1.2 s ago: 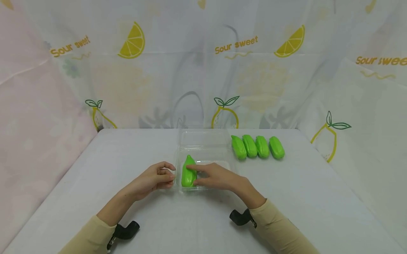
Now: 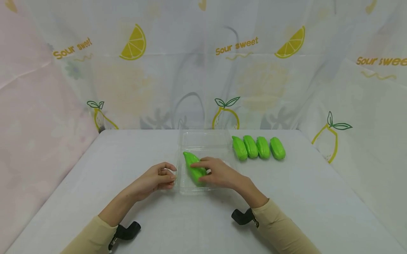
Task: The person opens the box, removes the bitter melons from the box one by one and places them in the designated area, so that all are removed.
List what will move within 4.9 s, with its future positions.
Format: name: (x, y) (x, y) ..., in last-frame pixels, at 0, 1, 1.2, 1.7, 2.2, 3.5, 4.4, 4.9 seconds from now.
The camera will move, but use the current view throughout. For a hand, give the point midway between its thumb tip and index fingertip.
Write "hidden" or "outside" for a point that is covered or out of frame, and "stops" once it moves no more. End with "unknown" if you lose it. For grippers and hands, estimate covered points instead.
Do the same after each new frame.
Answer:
green bitter melon: (196, 169) (208, 156) (210, 154) (217, 148) (228, 142) (252, 137) (272, 133) (282, 133)
right hand: (191, 174) (205, 162) (208, 160) (215, 154) (226, 147) (251, 136) (270, 133) (281, 134)

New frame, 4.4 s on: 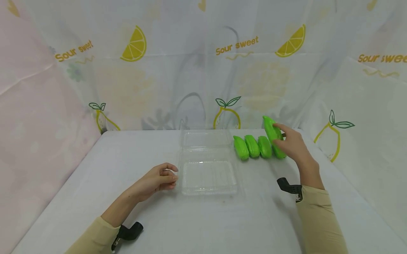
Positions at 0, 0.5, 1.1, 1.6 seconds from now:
green bitter melon: (273, 132) (284, 132) (291, 143) (290, 146)
right hand: (272, 132) (283, 133) (292, 142) (291, 147)

